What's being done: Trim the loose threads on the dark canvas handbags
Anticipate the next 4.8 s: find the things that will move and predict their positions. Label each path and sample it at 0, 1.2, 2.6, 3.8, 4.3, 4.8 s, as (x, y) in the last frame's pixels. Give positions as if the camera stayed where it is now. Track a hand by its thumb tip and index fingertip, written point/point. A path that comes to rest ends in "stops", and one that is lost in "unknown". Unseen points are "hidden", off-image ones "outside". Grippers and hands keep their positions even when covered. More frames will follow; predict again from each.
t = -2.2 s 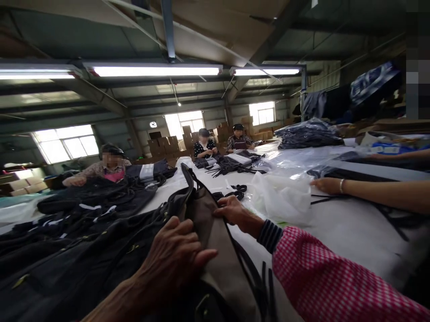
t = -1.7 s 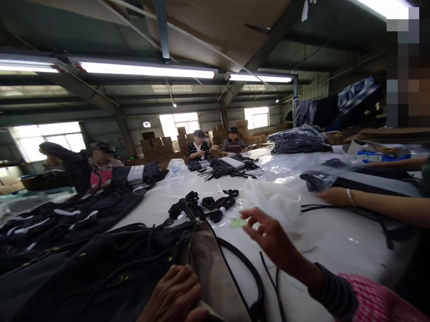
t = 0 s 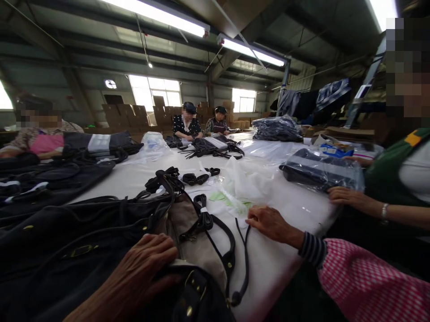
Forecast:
dark canvas handbag with tan lining: (128, 255) (109, 283) (110, 303) (124, 284) (123, 274) (116, 274)
left hand: (183, 278)/(174, 268) (159, 286)/(167, 282) (164, 293)/(180, 282) (176, 253)/(177, 255) (175, 251)/(178, 257) (168, 254)/(176, 256)
right hand: (250, 220)/(253, 223) (191, 245)/(182, 243) (192, 290)/(194, 292) (216, 250)/(209, 257) (201, 217)/(201, 217) unknown

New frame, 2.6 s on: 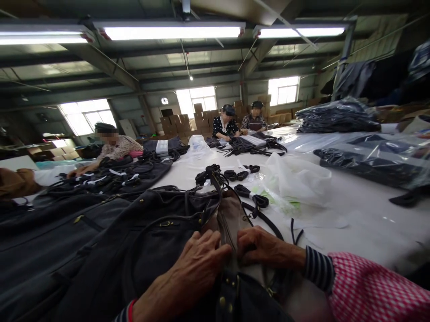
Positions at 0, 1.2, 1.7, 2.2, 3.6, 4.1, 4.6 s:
dark canvas handbag with tan lining: (185, 255) (190, 246) (188, 239) (184, 238) (198, 200) (191, 235) (185, 255)
left hand: (219, 260)/(230, 256) (225, 234)/(226, 235) (224, 231)/(226, 236) (218, 232)/(225, 236) unknown
right hand: (242, 266)/(244, 267) (262, 238)/(255, 242) (244, 207)/(244, 207) unknown

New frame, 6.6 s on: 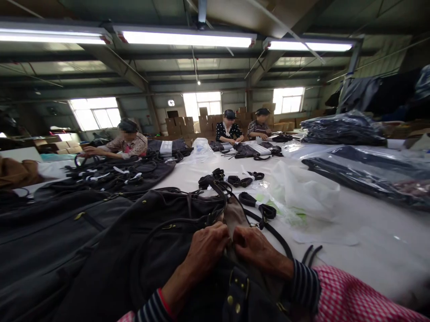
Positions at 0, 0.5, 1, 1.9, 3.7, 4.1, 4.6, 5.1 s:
dark canvas handbag with tan lining: (185, 255) (189, 253) (189, 247) (183, 253) (195, 219) (180, 260) (185, 250) (184, 255)
bundled black strap with white band: (257, 205) (257, 205) (257, 205) (255, 217) hidden hidden hidden hidden
left hand: (226, 237)/(226, 243) (245, 233)/(242, 239) (242, 232)/(238, 240) (236, 230)/(235, 237) unknown
right hand: (240, 246)/(240, 245) (249, 236)/(246, 228) (270, 212)/(256, 213) (265, 228)/(247, 218) (235, 218)/(234, 215) (239, 223)/(238, 225) (237, 222)/(237, 225) (235, 227)/(235, 230)

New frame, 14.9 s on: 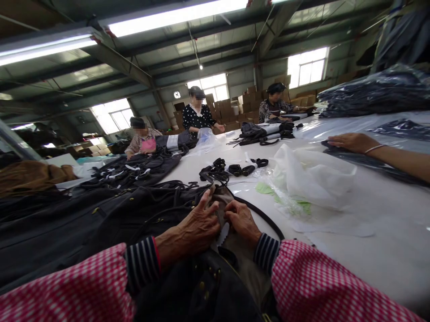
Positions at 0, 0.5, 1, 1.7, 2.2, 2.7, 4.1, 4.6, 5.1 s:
dark canvas handbag with tan lining: (188, 255) (187, 249) (189, 249) (176, 233) (176, 229) (164, 218) (164, 214) (160, 214) (153, 238)
left hand: (215, 231)/(214, 230) (213, 230)/(216, 228) (214, 231)/(212, 233) (200, 219)/(198, 236) (211, 225)/(211, 237) (216, 225)/(210, 231) (206, 224)/(207, 230) (200, 222)/(201, 231) (213, 242)/(212, 243)
right hand: (228, 216)/(225, 214) (228, 216)/(224, 216) (227, 238)/(215, 235) (221, 239)/(218, 239) (260, 191)/(255, 192) (258, 189)/(253, 191) (211, 225)/(214, 227) (209, 226)/(216, 232) unknown

